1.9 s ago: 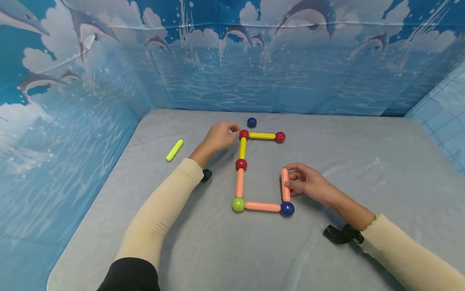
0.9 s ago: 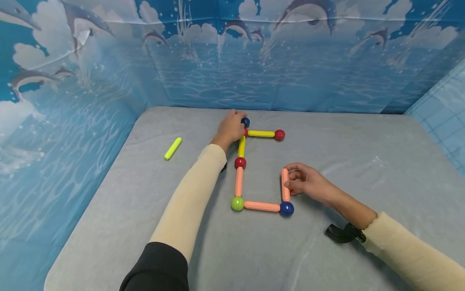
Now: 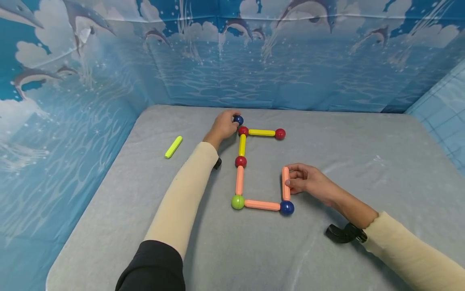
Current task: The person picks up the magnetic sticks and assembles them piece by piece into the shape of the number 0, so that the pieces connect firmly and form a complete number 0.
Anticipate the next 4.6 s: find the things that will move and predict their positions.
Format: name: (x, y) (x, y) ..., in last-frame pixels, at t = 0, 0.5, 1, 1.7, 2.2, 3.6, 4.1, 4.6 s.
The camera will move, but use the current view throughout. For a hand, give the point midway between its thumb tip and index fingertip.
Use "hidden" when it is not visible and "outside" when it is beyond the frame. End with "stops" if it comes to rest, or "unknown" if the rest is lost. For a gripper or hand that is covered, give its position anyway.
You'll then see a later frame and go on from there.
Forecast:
dark blue magnetic ball: (238, 120) (263, 137) (275, 156) (276, 162) (280, 163) stops
left hand: (247, 119) (271, 136) (284, 156) (285, 162) (289, 162) (235, 136) (206, 132) (188, 131)

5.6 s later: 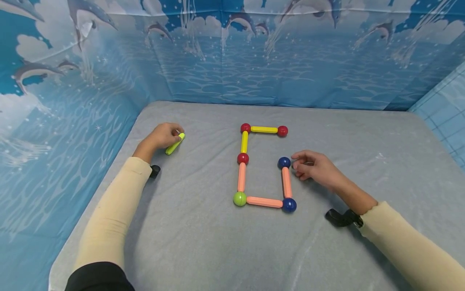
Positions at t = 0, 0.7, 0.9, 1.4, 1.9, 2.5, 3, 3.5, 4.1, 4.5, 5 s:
lime green magnetic stick: (175, 144) (198, 138) (207, 137) (236, 135) (258, 135) (275, 140) (283, 141) stops
left hand: (189, 135) (210, 129) (220, 128) (249, 126) (268, 126) (282, 131) (289, 132) (291, 133) (291, 133) (289, 131) (285, 131)
right hand: (300, 162) (297, 165) (297, 169) (295, 163) (295, 163) (295, 178) (294, 179) (294, 179) (300, 159) (295, 142) (289, 144)

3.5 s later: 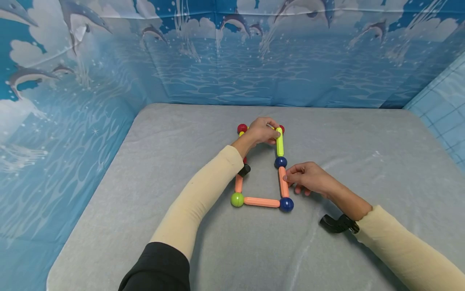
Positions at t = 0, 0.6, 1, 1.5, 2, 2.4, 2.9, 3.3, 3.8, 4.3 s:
dark blue magnetic ball: (280, 162) (280, 162) (280, 162) (280, 162) (280, 162) (280, 162) (280, 162) (284, 159) (284, 159) (283, 153)
multicolored magnetic stick and ball frame: (244, 161) (244, 161) (244, 161) (244, 161) (244, 161) (244, 161) (244, 161) (243, 156) (242, 156) (242, 151)
left hand: (287, 133) (287, 133) (285, 131) (280, 131) (252, 126) (244, 125) (251, 124) stops
right hand: (290, 178) (296, 159) (291, 141) (285, 144) (287, 143) (288, 141) (288, 139) (288, 140) (289, 141) (289, 135)

